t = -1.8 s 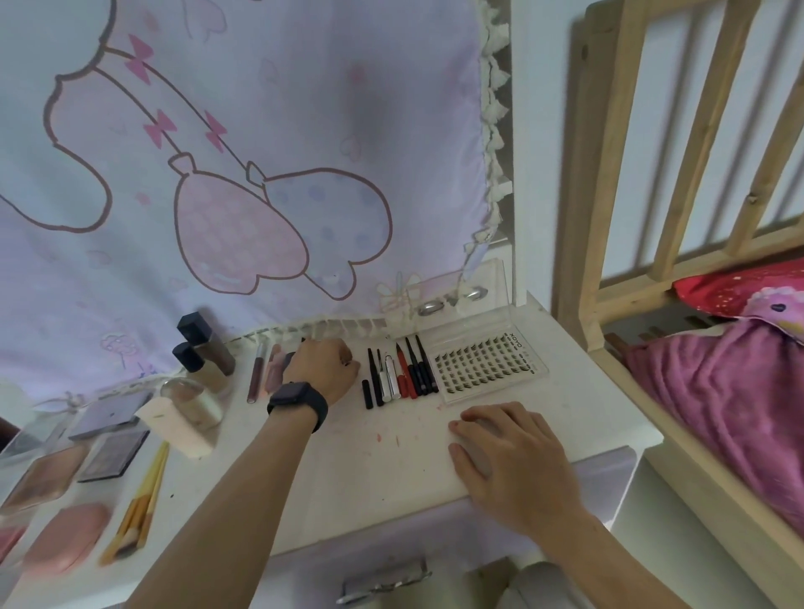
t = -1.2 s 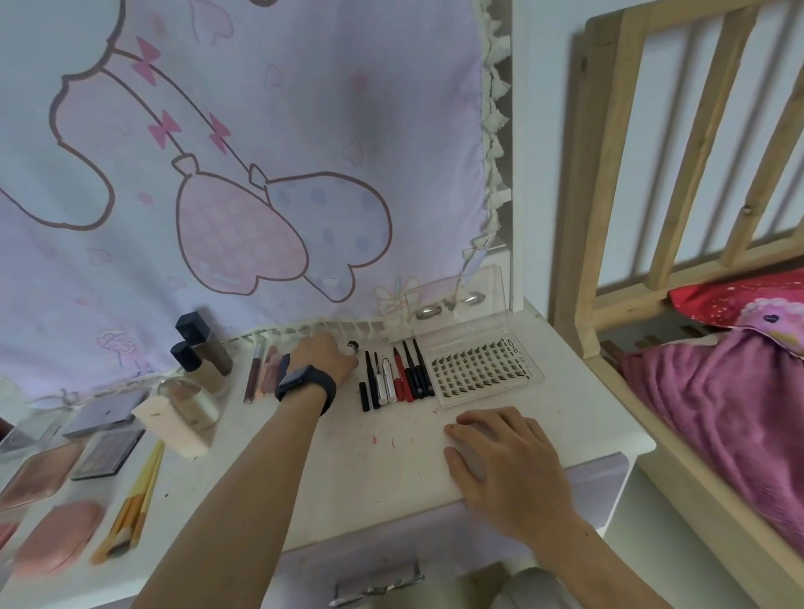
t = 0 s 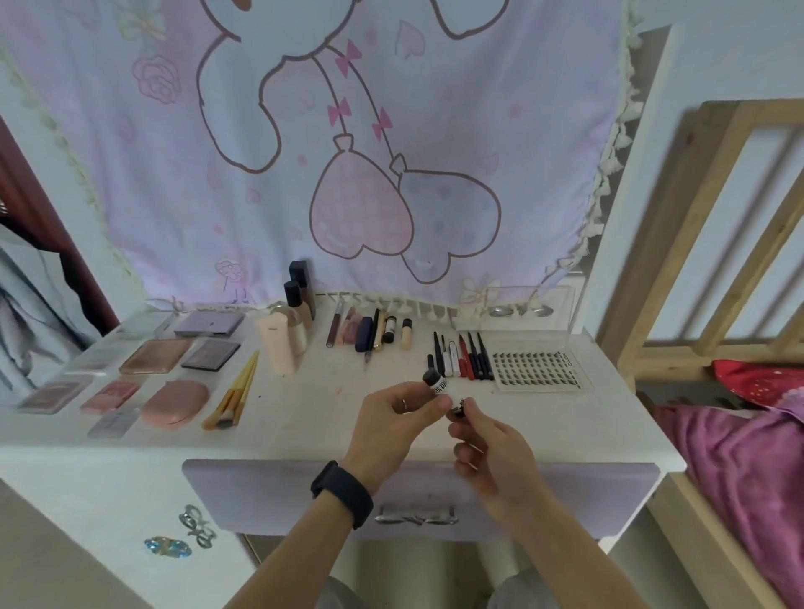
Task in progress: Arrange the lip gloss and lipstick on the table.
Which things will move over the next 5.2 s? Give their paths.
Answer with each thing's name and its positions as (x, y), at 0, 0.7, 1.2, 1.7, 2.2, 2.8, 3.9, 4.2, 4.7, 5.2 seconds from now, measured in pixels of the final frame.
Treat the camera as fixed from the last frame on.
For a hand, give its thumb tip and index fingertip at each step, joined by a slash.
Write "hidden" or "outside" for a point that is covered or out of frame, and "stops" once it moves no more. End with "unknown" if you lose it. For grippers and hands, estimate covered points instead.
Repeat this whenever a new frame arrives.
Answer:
pale pink lip gloss tube with black base: (437, 387) (450, 393) (446, 395) (444, 387) (438, 386) (435, 384) (429, 379) (429, 377) (429, 375) (421, 368)
black and silver lip gloss applicator cap: (457, 409) (462, 395) (460, 391) (459, 387) (454, 387) (452, 383) (472, 378) (474, 374) (475, 375) (483, 371)
left hand: (450, 397)/(446, 393) (444, 388)/(449, 393) (438, 378)/(427, 413) (435, 370)/(435, 399) (432, 367)/(431, 388) (429, 367)/(431, 387) (418, 361)/(418, 397) (415, 360)/(418, 394) (416, 360)/(421, 390) (405, 355)/(413, 387)
right hand: (460, 398)/(442, 416) (460, 368)/(470, 417) (459, 376)/(468, 420) (462, 375)/(452, 395) (459, 379)/(455, 385) (453, 379)/(458, 368) (479, 376)/(472, 371) (478, 379)/(473, 368) (476, 385)/(471, 373) (483, 382)/(479, 359)

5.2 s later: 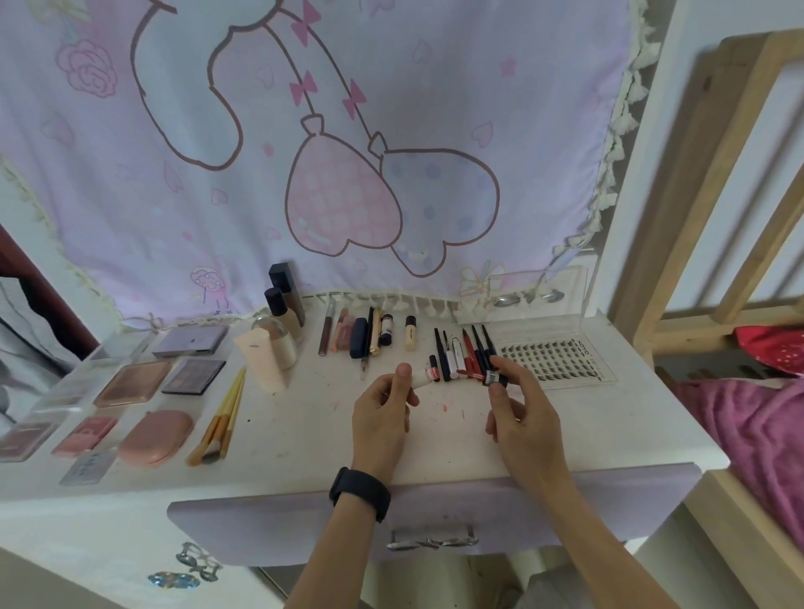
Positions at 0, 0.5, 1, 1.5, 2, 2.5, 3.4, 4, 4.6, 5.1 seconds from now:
pale pink lip gloss tube with black base: (423, 379) (417, 363) (527, 371) (534, 390) (528, 389) stops
black and silver lip gloss applicator cap: (494, 378) (508, 367) (588, 373) (554, 391) (547, 391) (542, 389) stops
beige lip gloss tube: (410, 337) (410, 337) (410, 337) (410, 337) (410, 337) (410, 337) (410, 337) (405, 351) (398, 371) (431, 413)
black lip gloss applicator cap: (411, 320) (411, 320) (411, 320) (411, 320) (411, 320) (411, 320) (411, 320) (416, 339) (422, 364) (445, 412)
left hand: (404, 364)/(416, 398) (417, 369)/(411, 371) (528, 376)/(523, 370) (538, 390)/(520, 387) (530, 397)/(511, 400) (524, 397)/(507, 399) (380, 396)/(383, 378) (421, 333)/(410, 332) (395, 373)/(404, 358) (418, 401)/(425, 414)
right hand: (494, 385)/(488, 361) (506, 377)/(504, 364) (577, 382)/(583, 370) (549, 397)/(553, 390) (547, 395)/(545, 399) (544, 395)/(541, 397) (441, 441)/(440, 417) (435, 436)/(434, 414) (433, 419)/(439, 395) (445, 395)/(458, 438)

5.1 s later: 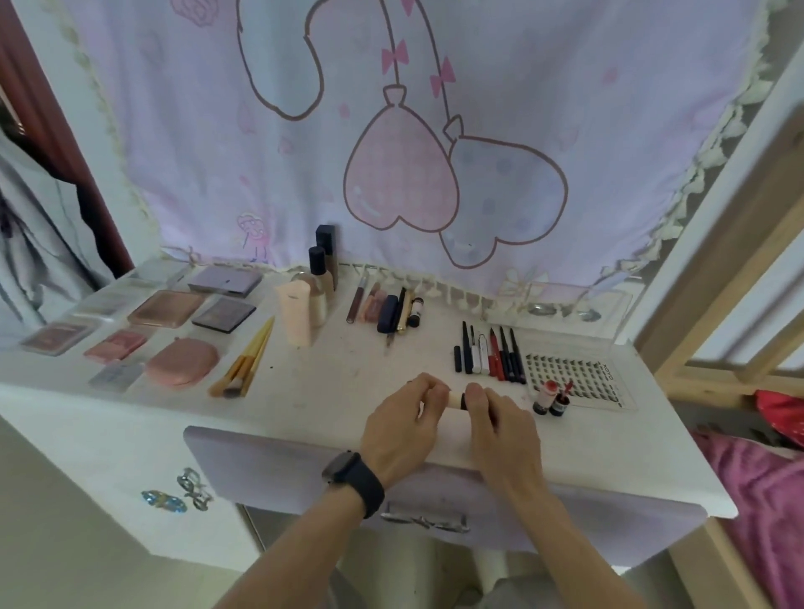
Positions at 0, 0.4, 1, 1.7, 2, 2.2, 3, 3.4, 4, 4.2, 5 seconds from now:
beige lip gloss tube: (452, 399) (450, 399) (446, 394) (437, 380) (437, 384) (433, 381) (432, 382) (434, 382) (429, 375) (423, 370) (401, 346)
black lip gloss applicator cap: (465, 402) (462, 400) (458, 392) (463, 385) (461, 387) (455, 384) (463, 387) (465, 386) (478, 382) (477, 383) (483, 376)
left hand: (444, 384)/(447, 399) (442, 371)/(439, 410) (439, 366)/(443, 415) (448, 375)/(449, 375) (437, 370)/(439, 384) (432, 368)/(435, 380) (426, 370)/(431, 379) (422, 369)/(429, 378) (415, 362)/(423, 379) (408, 359)/(418, 375) (397, 351)/(408, 351)
right hand: (472, 385)/(474, 429) (466, 375)/(474, 426) (459, 366)/(449, 410) (468, 358)/(463, 410) (456, 386)/(460, 383) (461, 374)/(464, 367) (456, 383)/(463, 364) (459, 386)/(465, 365) (473, 385)/(472, 371) (470, 390)/(474, 374) (480, 382)/(476, 378)

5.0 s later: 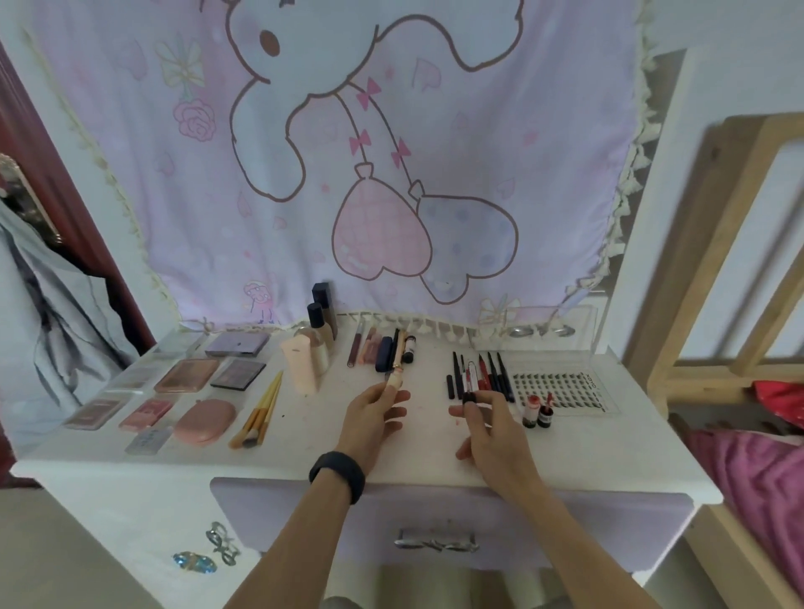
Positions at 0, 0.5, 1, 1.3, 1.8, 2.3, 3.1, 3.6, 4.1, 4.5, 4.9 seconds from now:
beige lip gloss tube: (394, 380) (473, 410) (538, 421) stops
black lip gloss applicator cap: (470, 398) (579, 437) (562, 429) (559, 429) (556, 429) stops
pale pink lip gloss tube with black base: (408, 350) (408, 350) (408, 350) (408, 350) (408, 350) (408, 350) (408, 350) (408, 350) (423, 373) (415, 385) (431, 417)
black and silver lip gloss applicator cap: hidden hidden hidden hidden hidden hidden hidden hidden hidden (435, 393) (449, 417)
left hand: (392, 385)/(402, 385) (494, 414)/(487, 409) (544, 429)/(534, 427) (542, 433)/(524, 429) (541, 434)/(525, 430) (542, 435)/(526, 429) (388, 395)/(391, 373) (420, 363)/(415, 360) (413, 375)/(413, 360) (418, 380)/(410, 369) (437, 416)/(427, 408)
right hand: (468, 404)/(465, 401) (577, 446)/(578, 432) (560, 433)/(562, 427) (557, 436)/(561, 429) (555, 435)/(557, 432) (554, 432)/(557, 426) (437, 432)/(436, 410) (436, 434)/(435, 410) (436, 432)/(435, 410) (434, 431)/(446, 402) (456, 410)/(452, 434)

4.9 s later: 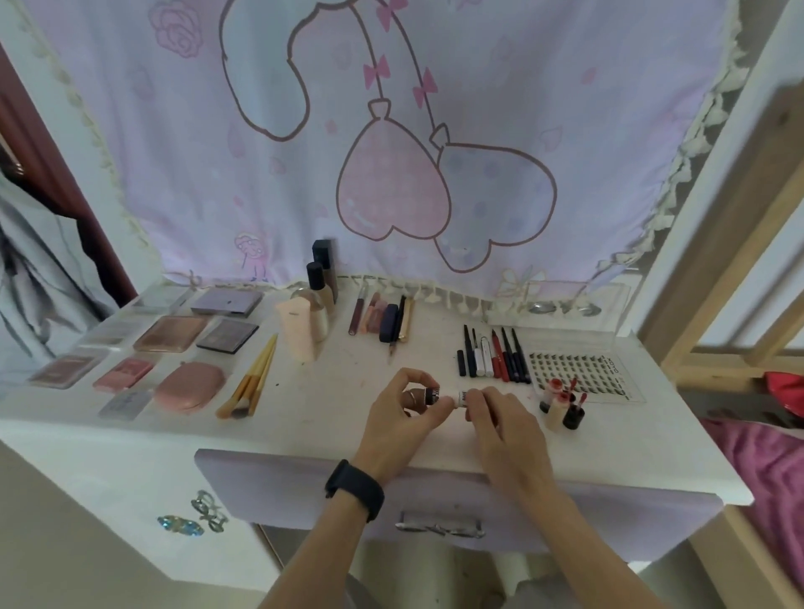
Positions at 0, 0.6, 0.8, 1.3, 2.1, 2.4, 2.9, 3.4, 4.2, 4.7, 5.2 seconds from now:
pale pink lip gloss tube with black base: (443, 398) (449, 409) (443, 395) (439, 384) (442, 388) (441, 387) (441, 388) (440, 386) (431, 384) (431, 383) (408, 363)
black and silver lip gloss applicator cap: (465, 399) (463, 398) (463, 398) (464, 386) (470, 391) (468, 391) (473, 391) (473, 389) (482, 386) (482, 387) (500, 377)
left hand: (451, 397)/(440, 388) (438, 385)/(427, 424) (451, 381)/(450, 390) (435, 382)/(436, 377) (436, 386)/(437, 377) (434, 387)/(436, 377) (433, 383)/(443, 371) (428, 380)/(437, 376) (414, 374)/(428, 381) (413, 374)/(426, 379) (409, 369)/(408, 363)
right hand: (474, 392)/(465, 417) (465, 385)/(474, 434) (467, 373)/(466, 422) (458, 388)/(466, 363) (461, 396)/(471, 375) (466, 390)/(468, 383) (469, 395)/(470, 378) (463, 391)/(470, 368) (475, 390)/(472, 376) (475, 393)/(474, 377) (499, 387)/(492, 372)

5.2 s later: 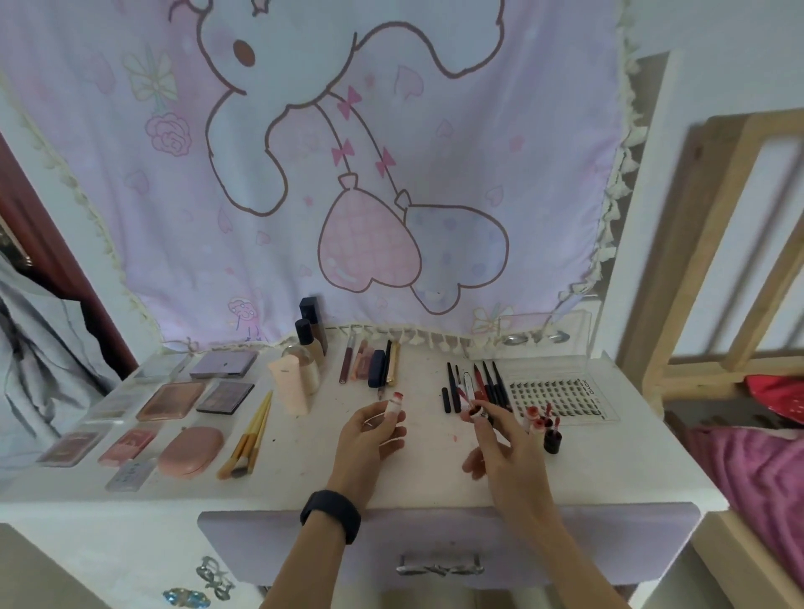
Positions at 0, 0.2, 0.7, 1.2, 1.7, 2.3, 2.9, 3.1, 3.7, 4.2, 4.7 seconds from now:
pale pink lip gloss tube with black base: (393, 406) (421, 417) (543, 458) stops
black and silver lip gloss applicator cap: (476, 411) (532, 447) (592, 457) (565, 458) stops
slim gold lipstick tube: (392, 363) (392, 363) (392, 363) (392, 363) (392, 363) (392, 363) (392, 363) (392, 363) (402, 404) (409, 439) (409, 457)
left hand: (395, 411)/(394, 405) (421, 412)/(429, 411) (553, 466)/(538, 453) (553, 472)/(535, 460) (548, 475)/(529, 460) (421, 488)/(422, 480) (399, 407)/(400, 390) (408, 384)/(401, 376) (396, 409)/(389, 411) (389, 422)/(399, 433) (388, 429)/(380, 462)
right hand: (477, 420)/(469, 406) (531, 460)/(525, 444) (584, 468)/(590, 455) (561, 465)/(568, 457) (561, 469)/(569, 454) (500, 523)/(496, 510) (436, 451)/(435, 439) (436, 452)/(434, 437) (435, 454)/(437, 436) (436, 431)/(432, 441) (424, 437)/(437, 473)

